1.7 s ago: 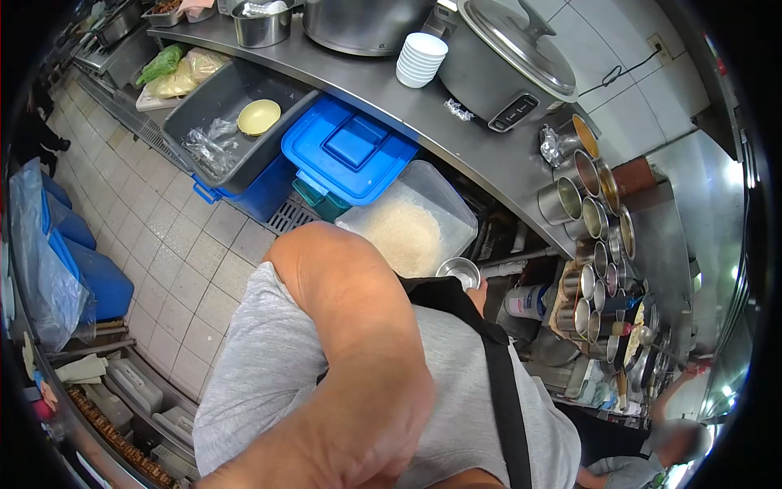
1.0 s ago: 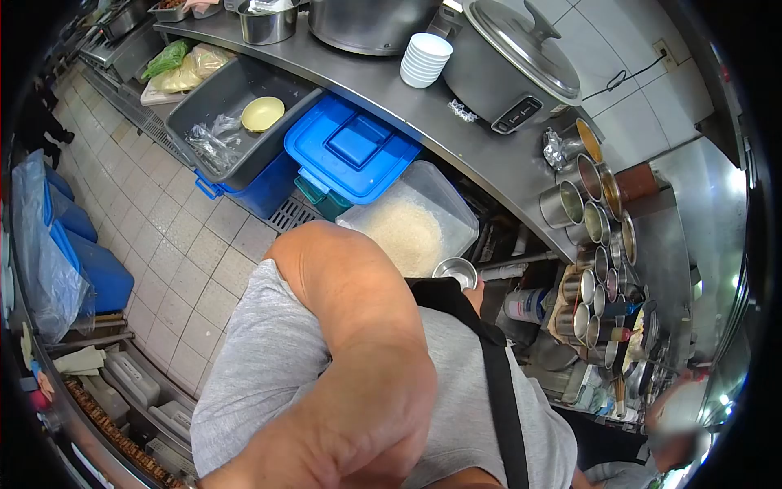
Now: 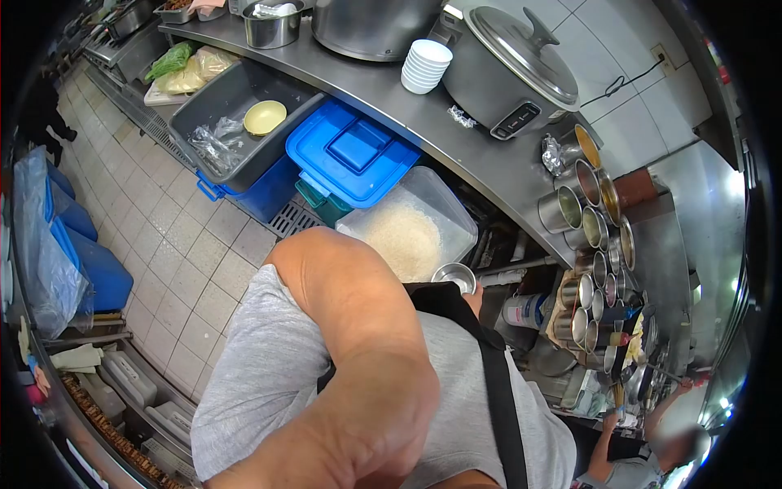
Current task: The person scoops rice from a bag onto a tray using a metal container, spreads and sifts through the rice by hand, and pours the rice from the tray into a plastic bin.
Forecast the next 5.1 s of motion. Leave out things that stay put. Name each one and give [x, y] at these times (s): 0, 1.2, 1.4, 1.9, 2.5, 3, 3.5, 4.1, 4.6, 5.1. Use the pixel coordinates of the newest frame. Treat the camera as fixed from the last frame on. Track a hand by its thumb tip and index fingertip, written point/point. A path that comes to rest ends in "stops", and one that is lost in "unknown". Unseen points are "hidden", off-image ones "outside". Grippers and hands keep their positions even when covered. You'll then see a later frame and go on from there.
round steel scooping container: [453, 280] [452, 291] [447, 297] [436, 308] [433, 312] [436, 305] [422, 313] [438, 317] [450, 247] [455, 212]
right hand: [465, 296]/[474, 280] [464, 303]/[473, 288] [462, 307]/[472, 292] [447, 320]/[457, 308] [442, 317]/[450, 303] [432, 306]/[436, 302] [419, 310]/[423, 308] [441, 328]/[441, 326] [459, 265]/[468, 244] [459, 228]/[467, 209]

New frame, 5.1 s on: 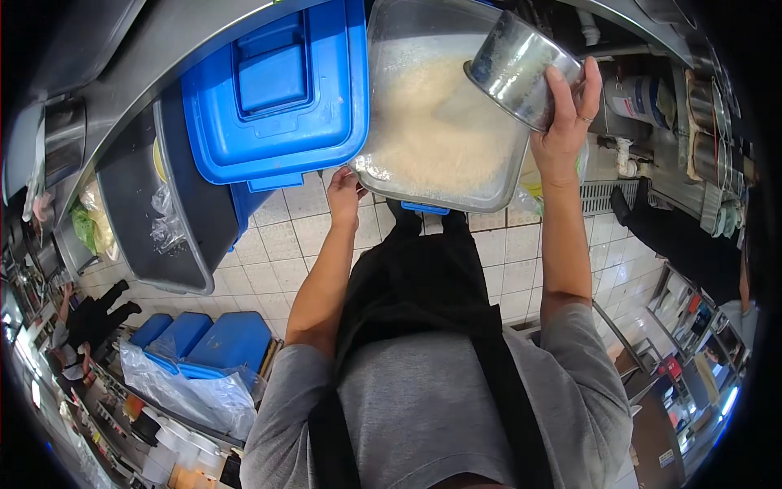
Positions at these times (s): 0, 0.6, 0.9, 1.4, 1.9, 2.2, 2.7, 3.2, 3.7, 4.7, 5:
rectangular metal tray: [442, 108] [446, 106] [451, 121] [573, 162] [463, 88] [438, 76] [437, 78] [443, 76] [434, 72] [426, 64] [426, 66]
round steel scooping container: [522, 71] [535, 161] hidden hidden hidden hidden hidden hidden hidden hidden hidden
left hand: [353, 174]/[353, 168] [353, 171]/[349, 160] [377, 203]/[373, 185] [487, 291]/[498, 256] [365, 292]/[370, 249] [307, 233]/[329, 205] [295, 234]/[319, 204] [295, 267]/[320, 224] [294, 267]/[323, 227] [279, 245]/[314, 204] [280, 244]/[310, 201]
right hand: [543, 94]/[549, 66] [533, 161]/[537, 149] [533, 160]/[530, 161] [653, 257]/[642, 248] [609, 142]/[599, 143] [604, 125]/[597, 116] [524, 34]/[490, 16] outside outside outside [517, 61]/[504, 61]

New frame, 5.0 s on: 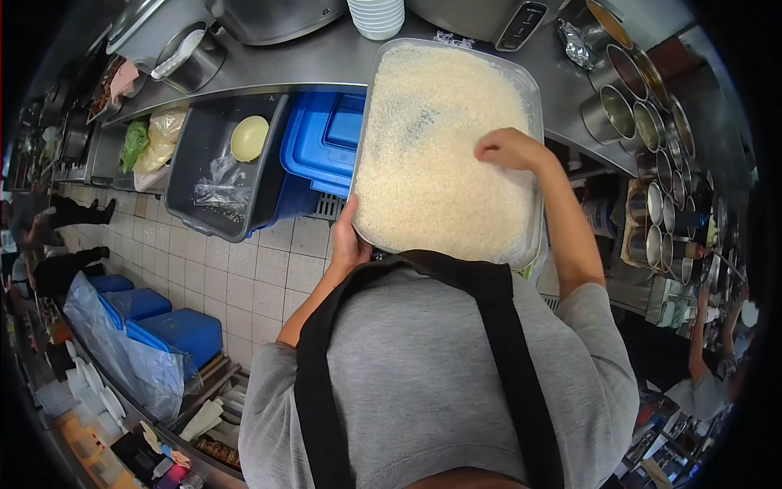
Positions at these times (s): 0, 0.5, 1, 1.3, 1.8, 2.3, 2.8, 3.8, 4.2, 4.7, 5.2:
rectangular metal tray: [447, 152] [450, 152] [453, 153] [454, 154] [449, 154] [449, 155] [444, 155] [450, 154] [452, 155] [458, 180] [483, 257]
left hand: [353, 197]/[372, 190] [354, 198]/[373, 190] [355, 197]/[373, 189] [355, 199]/[374, 192] [354, 199]/[374, 190] [352, 196]/[372, 188] [350, 194]/[370, 187] [352, 194]/[373, 186] [355, 197]/[371, 191] [376, 173]/[385, 181] [395, 244]/[400, 240]
right hand: [487, 153]/[482, 153] [444, 142]/[437, 139] [505, 162]/[501, 158] [489, 127]/[477, 121] [464, 152]/[448, 139] [422, 185]/[407, 174] [466, 142]/[457, 128] [480, 162]/[476, 157] [550, 178]/[550, 173] [511, 229]/[506, 233] [521, 310]/[515, 311]

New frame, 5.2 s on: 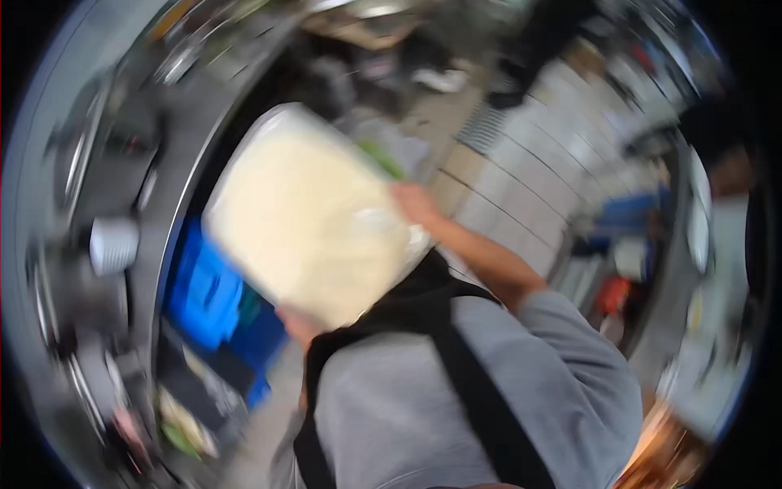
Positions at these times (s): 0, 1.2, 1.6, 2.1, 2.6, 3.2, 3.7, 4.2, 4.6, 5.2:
rectangular metal tray: [318, 220] [280, 201] [282, 191] [260, 203] [266, 211] [271, 199] [272, 200] [269, 202] [260, 207] [244, 224]
round steel scooping container: [377, 181] [377, 181] [377, 181] [377, 181] [377, 181] [366, 177] [373, 181] [373, 178] [377, 174] [274, 186]
left hand: [280, 297]/[287, 287] [309, 249]/[325, 236] [325, 244]/[343, 239] [261, 263]/[258, 265] [291, 301]/[285, 300] [281, 295]/[280, 297] [290, 296]/[280, 293] [282, 294]/[283, 298] [276, 289]/[286, 294] [280, 284]/[288, 285]
right hand: [390, 195]/[393, 199] [252, 151]/[258, 147] [240, 137]/[243, 136] [342, 162]/[341, 151] [346, 183]/[343, 175] [369, 169]/[367, 164] [366, 177]/[368, 169] [378, 168]/[379, 165] [383, 165]/[383, 165] [284, 178]/[266, 167]

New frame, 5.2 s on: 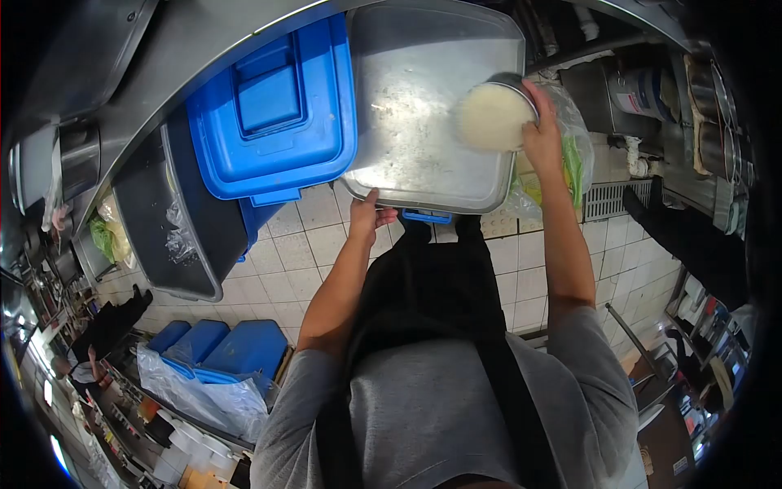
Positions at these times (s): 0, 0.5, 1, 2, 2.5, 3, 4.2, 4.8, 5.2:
rectangular metal tray: [433, 108] [421, 109] [452, 92] [475, 86] [446, 103] [428, 112] [437, 112] [539, 199] [484, 148]
round steel scooping container: [505, 108] [484, 59] [550, 168] [519, 155] [548, 182] [494, 82] [534, 151] hidden hidden
left hand: [375, 189]/[378, 193] [376, 190]/[381, 195] [377, 189]/[379, 195] [376, 187]/[377, 188] [373, 188]/[377, 193] [360, 190]/[361, 189] [358, 194]/[352, 177] [448, 307]/[446, 275] [383, 319]/[376, 280]
right hand: [534, 126]/[531, 88] [513, 77]/[495, 51] [561, 172]/[555, 152] [530, 159]/[530, 153] [564, 193]/[560, 182] [527, 113]/[518, 69] [522, 161]/[520, 162] [616, 257]/[606, 254] [624, 187]/[610, 178]

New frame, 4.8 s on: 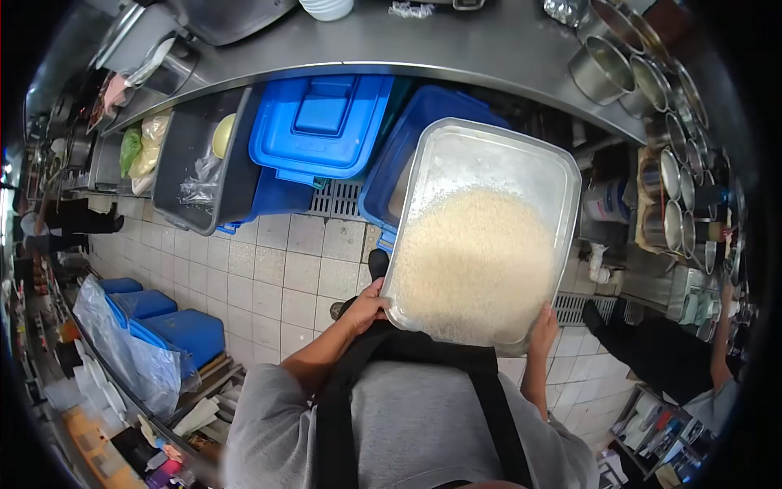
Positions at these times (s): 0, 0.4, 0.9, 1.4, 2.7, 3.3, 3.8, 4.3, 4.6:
rectangular metal tray: [481, 232] [441, 160] [408, 105] [415, 104] hidden [406, 101] [404, 103] [408, 103] [409, 107]
left hand: [389, 304]/[396, 280] [341, 258]/[347, 231] [308, 167]/[329, 160] [309, 165]/[333, 161] unknown
right hand: [547, 303]/[540, 306] [548, 224]/[541, 224] [528, 134]/[529, 125] [468, 58]/[448, 49] [419, 55]/[410, 51] [364, 107]/[352, 110] [456, 94]/[453, 95] [410, 88]/[404, 90] [482, 65]/[476, 67]

